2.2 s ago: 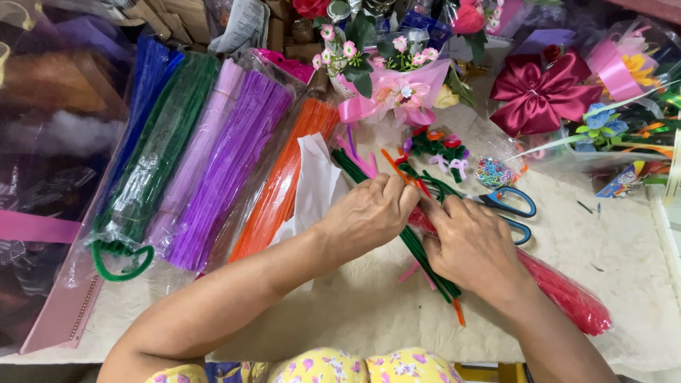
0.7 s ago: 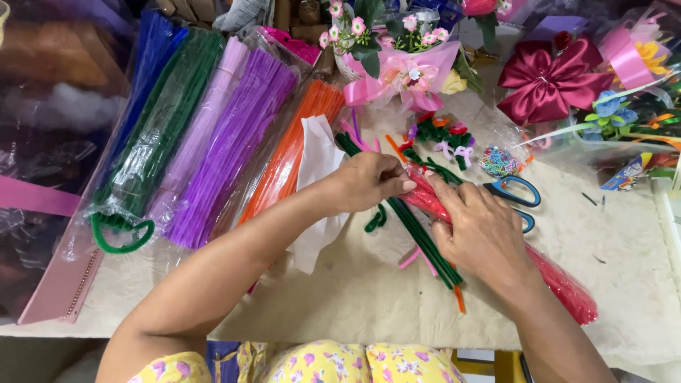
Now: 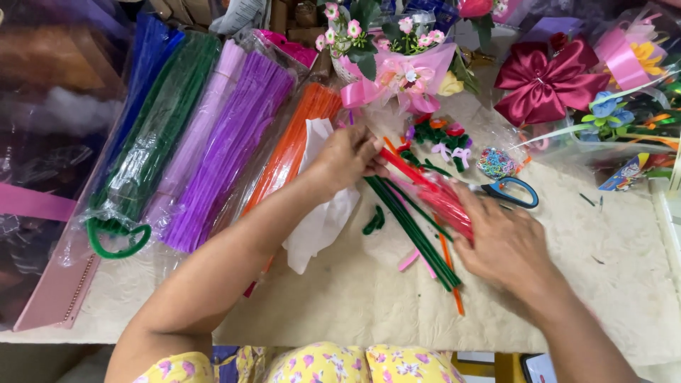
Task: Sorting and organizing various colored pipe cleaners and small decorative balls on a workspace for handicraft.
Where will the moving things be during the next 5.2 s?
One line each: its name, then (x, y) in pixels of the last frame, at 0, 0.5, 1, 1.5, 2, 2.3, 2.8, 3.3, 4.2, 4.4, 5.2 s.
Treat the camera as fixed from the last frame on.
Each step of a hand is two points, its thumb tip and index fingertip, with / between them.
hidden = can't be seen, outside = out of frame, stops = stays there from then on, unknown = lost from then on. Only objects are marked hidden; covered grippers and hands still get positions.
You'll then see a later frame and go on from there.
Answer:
pack of red pipe cleaners: (511, 253) (532, 240) (560, 224) (256, 116) (201, 116) (199, 120) (199, 120) (199, 120) (199, 120) (199, 120) (181, 103)
bunch of loose red pipe cleaners: (426, 186) (434, 184) (419, 191) (419, 191) (432, 178) (440, 176) (425, 187) (424, 188) (423, 187) (421, 184) (420, 190)
white tissue: (319, 207) (319, 207) (319, 207) (319, 207) (319, 207) (329, 186) (267, 81) (280, 115) (158, 15) (122, 52) (106, 121)
left hand: (378, 142)/(379, 149) (352, 137)/(351, 146) (368, 183)/(360, 153) (268, 165)/(242, 101) (235, 150)/(191, 86) (330, 206)/(320, 147) (248, 119)/(269, 78) (270, 157)/(280, 147) (159, 98)/(161, 87) (126, 112)/(134, 84) (180, 134)/(166, 62)

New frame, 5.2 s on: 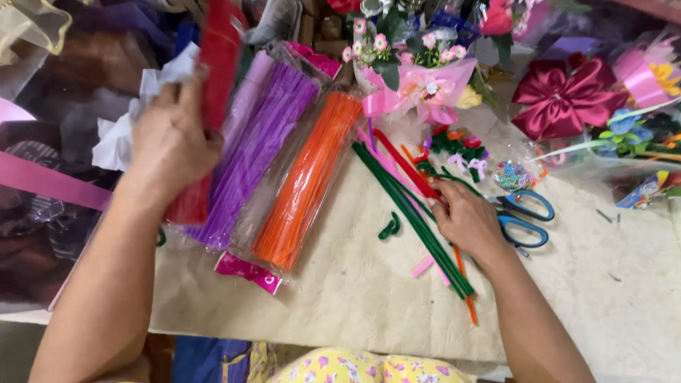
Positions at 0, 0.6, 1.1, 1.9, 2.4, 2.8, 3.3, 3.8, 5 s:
pack of red pipe cleaners: (209, 106) (193, 103) (218, 102) (237, 143) stops
bunch of loose red pipe cleaners: (434, 196) (461, 185) (435, 184) (410, 192) stops
pack of purple pipe cleaners: (253, 155) (253, 155) (253, 155) (273, 146) (274, 148) (278, 129) (304, 109) (311, 102) (300, 104)
left hand: (205, 136)/(197, 68) (178, 129)/(186, 67) (247, 138)/(237, 80) (300, 143)/(281, 114) (283, 131)/(271, 80) (272, 96)/(271, 81) (280, 78)/(300, 84) (326, 94)/(309, 82) (363, 130)/(291, 98)
right hand: (436, 203)/(435, 185) (464, 193)/(455, 170) (422, 204)/(417, 183) (411, 222)/(404, 201) (414, 218)/(408, 196) (390, 225)/(377, 207) (353, 241)/(349, 224) (384, 221)/(379, 205) (380, 204)/(392, 188)

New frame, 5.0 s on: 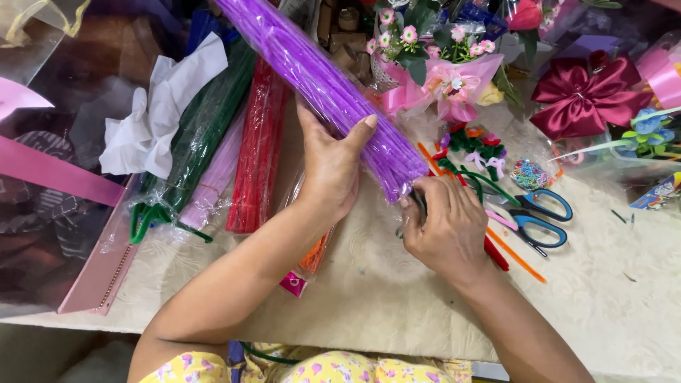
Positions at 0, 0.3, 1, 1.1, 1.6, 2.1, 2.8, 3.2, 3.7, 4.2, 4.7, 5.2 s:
pack of red pipe cleaners: (261, 138) (261, 138) (261, 138) (261, 138) (261, 138) (261, 138) (261, 138) (261, 138) (261, 138) (261, 138) (290, 118) (283, 116)
pack of purple pipe cleaners: (325, 90) (331, 93) (337, 107) (343, 108) (351, 90) (349, 94) (332, 82) (318, 69) (284, 94) (302, 146) (321, 147) (293, 137)
bunch of loose purple pipe cleaners: hidden hidden (423, 194) (429, 198) (424, 181) (419, 184) (434, 187) (422, 170) (451, 182) (466, 205) stops
pack of light pink pipe cleaners: (218, 172) (218, 172) (218, 172) (218, 172) (218, 172) (218, 172) (218, 172) (218, 172) (218, 172) (218, 172) (247, 110) (235, 121)
left hand: (386, 120)/(311, 85) (390, 126)/(306, 94) (383, 112)/(316, 83) (383, 113)/(324, 87) (409, 143)/(366, 117) (412, 140)/(357, 106) (382, 121)/(343, 84) (369, 114)/(323, 71) (309, 160)/(269, 82) (302, 174)/(267, 132) (261, 158)/(268, 142) (235, 140)/(232, 111)
right hand: (402, 197)/(414, 181) (411, 190)/(414, 191) (435, 211)/(432, 213) (443, 214)/(439, 217) (447, 200)/(440, 195) (426, 199)/(427, 213) (450, 243)/(447, 182) (474, 224)/(449, 212) (492, 232)/(489, 220) (412, 217)/(406, 187) (291, 194)/(273, 157) (296, 195)/(292, 157)

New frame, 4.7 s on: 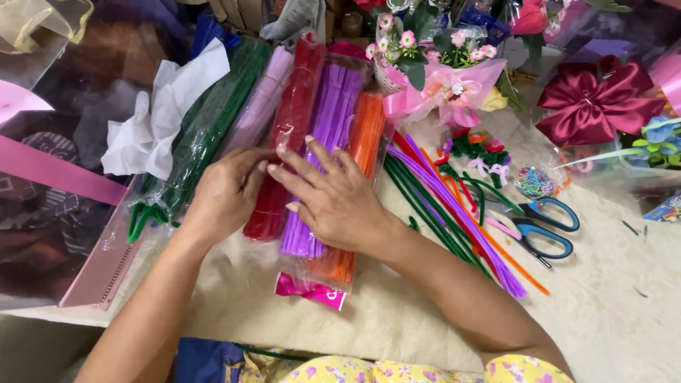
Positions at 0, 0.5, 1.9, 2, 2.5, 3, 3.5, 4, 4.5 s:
pack of purple pipe cleaners: (322, 157) (303, 147) stops
pack of light pink pipe cleaners: (250, 122) (239, 132) (326, 164) (340, 177) (365, 207) (358, 211) (359, 221) (359, 222) (356, 232)
left hand: (264, 168)/(271, 152) (240, 150)/(237, 122) (297, 222)/(312, 148) (307, 234)/(323, 159) (359, 232)/(375, 166) (423, 173)/(404, 131) (424, 185)/(392, 136) (421, 170)/(388, 136) (417, 167)/(389, 146)
right hand: (293, 203)/(275, 167) (298, 204)/(295, 167) (432, 153)/(435, 136) (471, 138)/(481, 109) (446, 162)/(456, 116) (466, 143)/(457, 139) (430, 158)/(430, 157) (430, 155)/(433, 146) (431, 156)/(435, 159)

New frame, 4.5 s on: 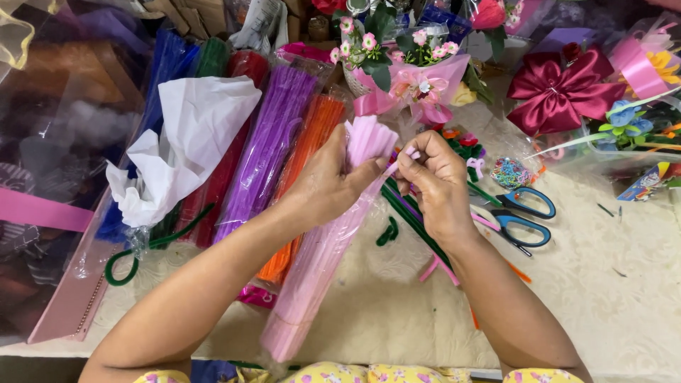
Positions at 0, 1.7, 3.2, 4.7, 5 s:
pack of light pink pipe cleaners: (328, 236) (180, 113) (171, 124) stops
bunch of loose light pink pipe cleaners: (385, 176) hidden (427, 219) stops
pack of orange pipe cleaners: (302, 165) (302, 165) (292, 172) (282, 164) (290, 176)
left hand: (386, 166)/(359, 147) (225, 36)/(182, 16) (351, 229)/(361, 188) (341, 171)/(329, 140) (367, 199)/(360, 162)

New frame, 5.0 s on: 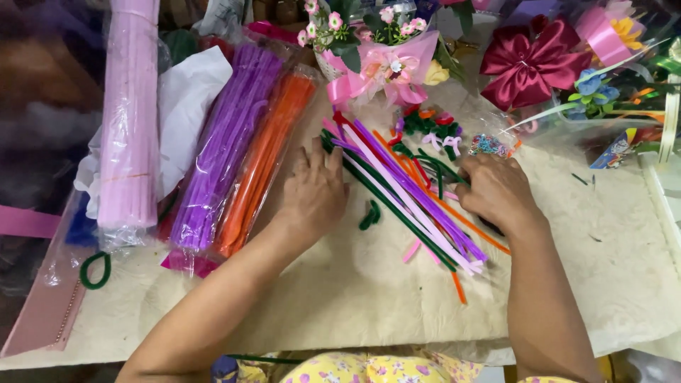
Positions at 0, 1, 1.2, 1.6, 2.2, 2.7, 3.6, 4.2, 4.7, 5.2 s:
bunch of loose light pink pipe cleaners: (410, 204) (410, 204) (410, 204) (410, 204) (402, 208) (406, 198) (389, 212) (403, 202) (392, 217) (397, 221)
left hand: (345, 188)/(335, 150) (372, 210)/(361, 191) (372, 209)/(362, 191) (372, 208)/(362, 189) (372, 209)/(360, 192) (370, 209)/(367, 185) (372, 195)/(365, 198) (363, 186)/(360, 199) (353, 179)/(360, 187) (348, 175)/(354, 186)
right hand: (457, 188)/(464, 180) (415, 181)/(418, 174) (411, 174)/(414, 168) (420, 169)/(421, 162) (395, 193)/(398, 179) (403, 194)/(402, 184) (390, 204)/(385, 198) (402, 182)/(398, 180) (389, 207)/(384, 201) (403, 191)/(404, 189)

